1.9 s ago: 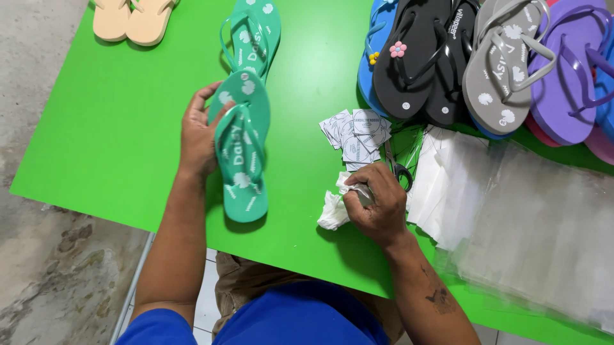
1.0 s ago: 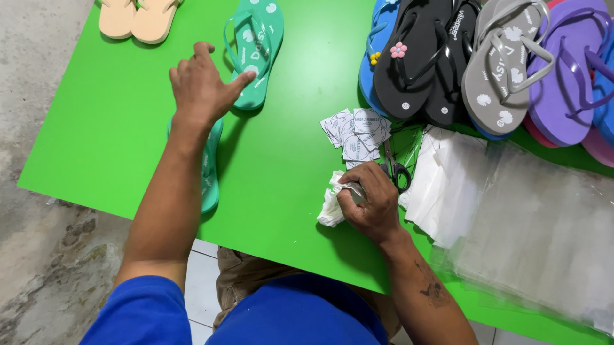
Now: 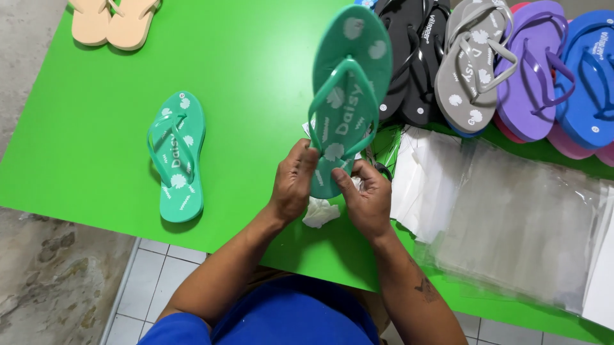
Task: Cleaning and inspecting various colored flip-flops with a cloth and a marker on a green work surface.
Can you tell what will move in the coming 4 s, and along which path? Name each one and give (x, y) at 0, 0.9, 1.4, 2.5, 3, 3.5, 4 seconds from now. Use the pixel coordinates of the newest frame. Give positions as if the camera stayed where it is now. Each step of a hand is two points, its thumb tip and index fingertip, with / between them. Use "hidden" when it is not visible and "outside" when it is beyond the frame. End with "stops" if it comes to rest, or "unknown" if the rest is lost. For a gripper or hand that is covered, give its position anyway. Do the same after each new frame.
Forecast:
teal Daisy flip-flop: (345, 103) (293, 122) (284, 119) (289, 129) (298, 138) (309, 151) (312, 142)
white wiping tissue: (357, 180) (344, 190) (355, 182) (359, 124) (361, 88) (315, 113) (385, 83)
left hand: (315, 148)/(326, 160) (313, 104)/(315, 102) (305, 105)/(294, 95) (284, 89)/(317, 114) (332, 149)/(327, 124) (333, 163)/(338, 128) (331, 156)/(336, 129)
right hand: (336, 171)/(340, 178) (352, 175)/(327, 175) (355, 178)/(350, 170) (348, 125)/(364, 114) (353, 85)/(364, 78) (320, 101)/(313, 99) (378, 71)/(386, 76)

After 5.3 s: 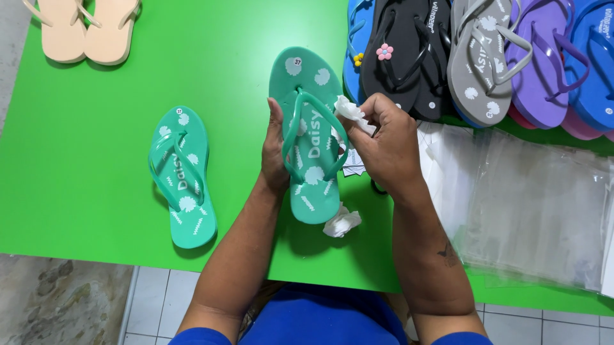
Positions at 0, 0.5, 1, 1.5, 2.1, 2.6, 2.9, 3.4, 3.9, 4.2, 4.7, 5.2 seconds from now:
teal Daisy flip-flop: (307, 135) (312, 138) (322, 130) (336, 143) (326, 116) (331, 122) (333, 124) (326, 118) (319, 109) (331, 104) (289, 89) (283, 88)
white wiping tissue: (353, 114) (371, 106) (354, 119) (391, 89) (389, 88) (375, 97) (370, 99) (380, 101) (319, 141) (336, 113) (300, 156) (318, 157)
left hand: (268, 86)/(316, 107) (281, 94)/(314, 102) (294, 100)/(336, 102) (313, 115)/(340, 123) (299, 98)/(339, 101) (309, 111)/(334, 103) (316, 111)/(341, 106) (308, 106)/(341, 102) (296, 99)/(324, 98) (309, 104)/(336, 103) (269, 94)/(292, 84) (240, 94)/(283, 83)
right hand: (343, 114)/(356, 122) (359, 107)/(372, 110) (352, 116)/(351, 115) (388, 87)/(394, 87) (388, 80)/(389, 77) (360, 100)/(371, 94) (356, 101)/(370, 98) (363, 100)/(376, 90) (324, 131)/(321, 133) (348, 104)/(340, 107) (309, 149)/(296, 148) (316, 159)/(307, 154)

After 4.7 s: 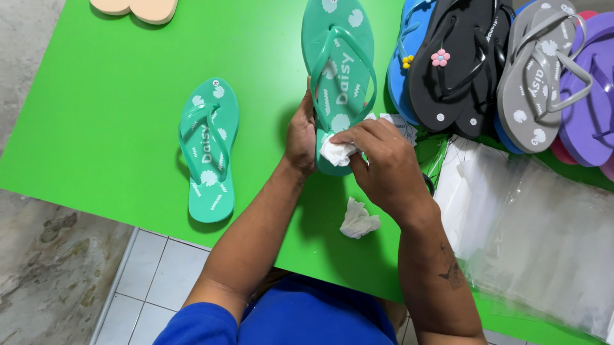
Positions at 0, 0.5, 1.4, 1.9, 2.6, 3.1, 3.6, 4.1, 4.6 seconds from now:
teal Daisy flip-flop: (339, 80) (332, 78) (363, 101) (375, 113) (348, 97) (382, 115) (389, 123) (383, 149) (375, 154)
white wiping tissue: (338, 150) (357, 154) (431, 104) (406, 111) (348, 138) (392, 114) (460, 95) (458, 104) (479, 102)
left hand: (317, 81)/(344, 75) (288, 76)/(333, 73) (345, 94)/(366, 83) (346, 90)/(387, 95) (316, 86)/(346, 71) (355, 110)/(391, 99) (374, 131)/(393, 109) (363, 119)/(370, 87) (379, 140)/(384, 95)
right hand: (348, 144)/(336, 142) (354, 156)/(347, 150) (422, 94)/(421, 97) (424, 107)/(407, 88) (353, 137)/(349, 134) (387, 112)/(399, 112) (457, 89)/(465, 100) (452, 94)/(456, 91) (469, 88)/(473, 81)

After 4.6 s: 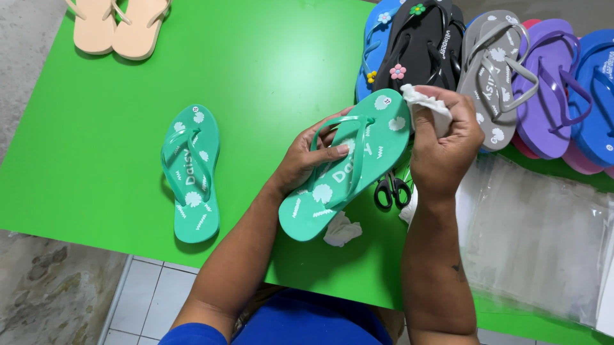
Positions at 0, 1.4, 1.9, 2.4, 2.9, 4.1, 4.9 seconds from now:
teal Daisy flip-flop: (346, 164) (298, 119) (315, 120) (332, 118) (348, 150) (300, 112) (363, 204)
white wiping tissue: (428, 108) (336, 195) (353, 188) (319, 207) (427, 160) (351, 198) (401, 222)
left hand: (347, 150)/(350, 109) (286, 104)/(258, 93) (303, 107)/(284, 90) (359, 148)/(291, 88) (335, 162)/(347, 153) (278, 107)/(311, 101) (356, 230)/(359, 160)
right hand: (418, 97)/(420, 90) (333, 196)/(333, 193) (356, 189)/(353, 185) (318, 205)/(316, 200) (424, 156)/(432, 150) (345, 199)/(339, 192) (456, 250)/(446, 190)

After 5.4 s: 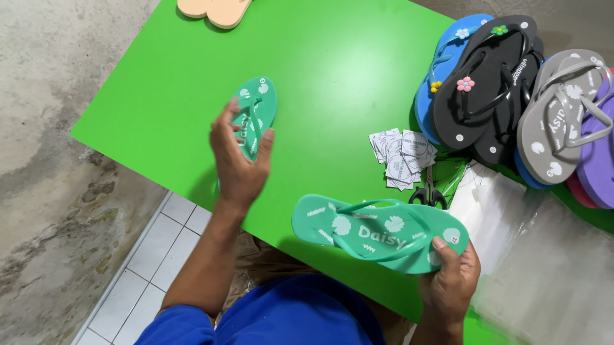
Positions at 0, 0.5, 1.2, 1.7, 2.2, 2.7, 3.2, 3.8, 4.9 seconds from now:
teal Daisy flip-flop: (252, 129) (248, 136) (287, 121) (314, 125) (337, 65) (407, 39) stops
teal Daisy flip-flop: (380, 235) (360, 224) (325, 211) (336, 192) (354, 108) (413, 69) (406, 62) stops
beige flip-flop with green flower: (194, 6) (194, 6) (194, 6) (194, 6) (194, 6) (194, 6) (194, 6) outside (275, 80)
beige flip-flop with pink flower: (228, 11) (228, 11) (228, 11) (228, 11) (228, 11) (228, 11) (228, 11) outside (334, 116)
left hand: (270, 131)/(233, 103) (256, 145)/(220, 137) (262, 154)/(263, 136) (339, 208)/(316, 163) (326, 112)/(311, 91) (387, 53)/(373, 40) (298, 23)/(279, 8) (245, 14)/outside (275, 103)/(244, 96)
right hand: (439, 240)/(440, 230) (384, 284)/(390, 241) (353, 264)/(350, 237) (350, 234)/(354, 213) (397, 278)/(422, 265) (406, 278)/(420, 267) (402, 274)/(411, 267) (397, 274)/(401, 273) (454, 234)/(473, 225)

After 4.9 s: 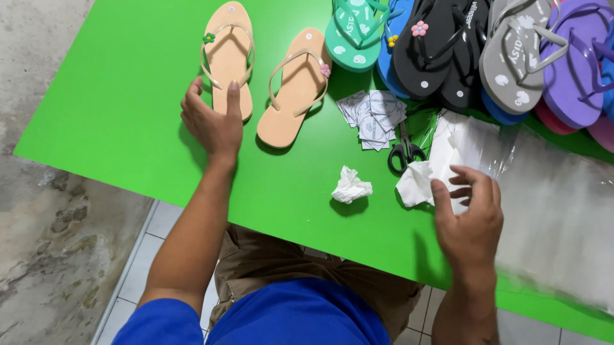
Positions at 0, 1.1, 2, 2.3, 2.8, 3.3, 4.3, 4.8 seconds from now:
white wiping tissue: (416, 184) (404, 131) (416, 139) (405, 139) (443, 134) (400, 173) (398, 172) (458, 139)
beige flip-flop with green flower: (228, 59) (367, 38) (372, 100) (357, 113) (365, 116) (389, 152) (392, 163) (402, 161)
left hand: (233, 86)/(200, 83) (393, 126)/(384, 87) (366, 103)/(390, 128) (370, 108)/(389, 109) (370, 106)/(391, 121) (398, 185)/(402, 169) (397, 196)/(403, 179) (401, 195)/(406, 178)
right hand: (437, 183)/(454, 171) (406, 122)/(416, 120) (411, 126)/(413, 117) (390, 134)/(393, 125) (435, 120)/(440, 110) (391, 159)/(403, 158) (390, 154)/(400, 157) (446, 114)/(463, 126)

